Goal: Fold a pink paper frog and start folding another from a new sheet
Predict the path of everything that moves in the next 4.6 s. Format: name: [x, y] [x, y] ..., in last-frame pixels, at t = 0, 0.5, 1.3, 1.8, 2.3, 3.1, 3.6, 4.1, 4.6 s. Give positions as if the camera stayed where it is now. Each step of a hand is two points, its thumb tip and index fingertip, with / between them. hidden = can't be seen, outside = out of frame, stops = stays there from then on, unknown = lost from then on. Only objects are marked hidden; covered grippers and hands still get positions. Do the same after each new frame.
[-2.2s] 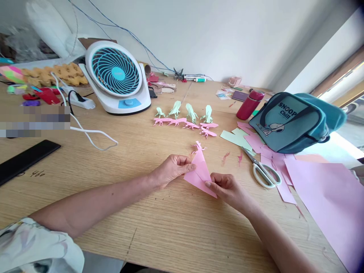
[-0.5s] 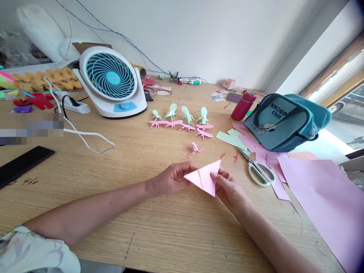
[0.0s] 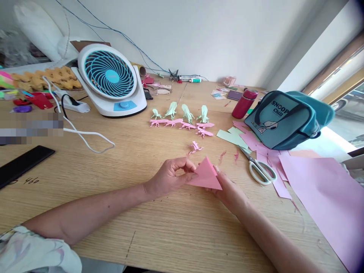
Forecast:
folded pink paper triangle: [206, 176] [202, 178] [199, 180] [194, 183] [194, 184] [196, 173] [197, 175] [200, 177] [197, 169]
left hand: [199, 175]/[196, 177] [201, 176]/[194, 181] [192, 177]/[190, 181] [194, 173]/[193, 177] [197, 172]/[196, 176] [194, 163]/[191, 166] [196, 166]/[193, 167] [197, 169]/[194, 168] [194, 164]/[192, 163]
right hand: [214, 168]/[200, 168] [201, 178]/[201, 179] [199, 178]/[200, 178] [204, 181]/[193, 177] [204, 181]/[194, 178] [202, 176]/[199, 174] [201, 175]/[200, 181] [201, 175]/[202, 177] [220, 172]/[217, 167]

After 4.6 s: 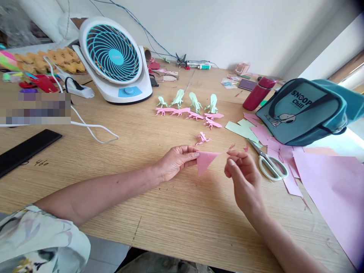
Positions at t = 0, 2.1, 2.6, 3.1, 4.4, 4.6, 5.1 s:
folded pink paper triangle: [205, 161] [202, 159] [204, 160] [204, 157] [197, 151] [196, 153] [195, 154]
left hand: [202, 155]/[200, 154] [198, 153]/[196, 152] [198, 154]/[197, 152] [200, 152]/[197, 151] [204, 158]/[203, 159] [206, 160]/[205, 160] [206, 161]/[204, 162]

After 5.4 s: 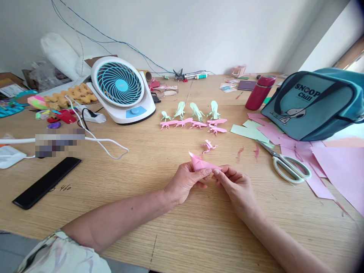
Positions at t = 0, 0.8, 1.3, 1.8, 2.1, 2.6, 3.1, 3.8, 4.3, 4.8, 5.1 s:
folded pink paper triangle: [202, 164] [202, 165] [202, 164] [202, 164] [203, 166] [211, 163] [211, 163] [211, 164] [214, 164] stops
left hand: [214, 169]/[214, 171] [215, 169]/[213, 171] [215, 169]/[213, 172] [216, 170]/[213, 172] [215, 177]/[209, 179] [220, 177]/[216, 171] [216, 170]/[211, 173] [217, 172]/[211, 174] [217, 172]/[212, 173] [216, 172]/[209, 175] [215, 171]/[209, 175]
right hand: [214, 171]/[215, 178] [215, 170]/[215, 176] [215, 170]/[215, 177] [215, 171]/[215, 177] [209, 180]/[214, 184] [214, 174]/[217, 179] stops

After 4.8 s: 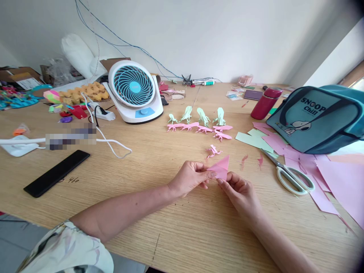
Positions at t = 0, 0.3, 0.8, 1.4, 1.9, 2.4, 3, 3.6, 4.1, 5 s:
folded pink paper triangle: [220, 169] [220, 169] [220, 169] [220, 168] [216, 172] [219, 173] [219, 175] stops
left hand: [222, 176]/[214, 179] [222, 175]/[214, 178] [221, 172]/[213, 177] [220, 170]/[212, 175] [217, 176]/[211, 178] [223, 180]/[216, 181] [220, 183]/[216, 184] [220, 185]/[216, 185] [221, 181]/[213, 184] [222, 180]/[212, 185]
right hand: [218, 180]/[220, 186] [218, 180]/[221, 186] [219, 180]/[222, 187] [219, 179]/[222, 187] [216, 183]/[222, 190] [216, 181]/[224, 189] [216, 184]/[227, 192] [217, 185]/[227, 193] [217, 184]/[225, 191] [222, 181]/[224, 188]

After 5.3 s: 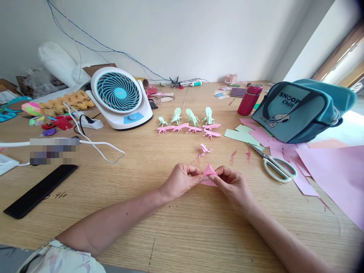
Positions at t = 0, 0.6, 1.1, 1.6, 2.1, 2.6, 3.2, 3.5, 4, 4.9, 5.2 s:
folded pink paper triangle: [209, 176] [209, 177] [209, 178] [209, 180] [210, 181] [208, 181] [209, 183] [208, 184] stops

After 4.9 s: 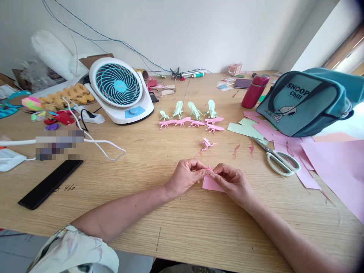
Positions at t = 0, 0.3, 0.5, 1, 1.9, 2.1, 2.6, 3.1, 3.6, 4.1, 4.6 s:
folded pink paper triangle: [212, 180] [211, 180] [211, 181] [210, 182] [210, 185] [210, 183] [214, 179] [212, 176] [213, 188] [210, 185] [206, 190]
left hand: [214, 172]/[208, 174] [214, 171]/[206, 175] [214, 172]/[208, 174] [213, 170]/[207, 173] [212, 169]/[207, 174] [211, 166]/[207, 172] [215, 172]/[205, 179] [210, 169]/[206, 175] [213, 176]/[206, 182] [210, 175]/[207, 180] [209, 178]/[203, 181]
right hand: [210, 174]/[213, 180] [210, 175]/[211, 179] [210, 174]/[212, 178] [208, 175]/[212, 181] [208, 177]/[213, 183] [208, 176]/[213, 182] [213, 170]/[214, 176] [212, 171]/[214, 178] [211, 172]/[214, 177] [218, 166]/[221, 181] [208, 175]/[213, 180]

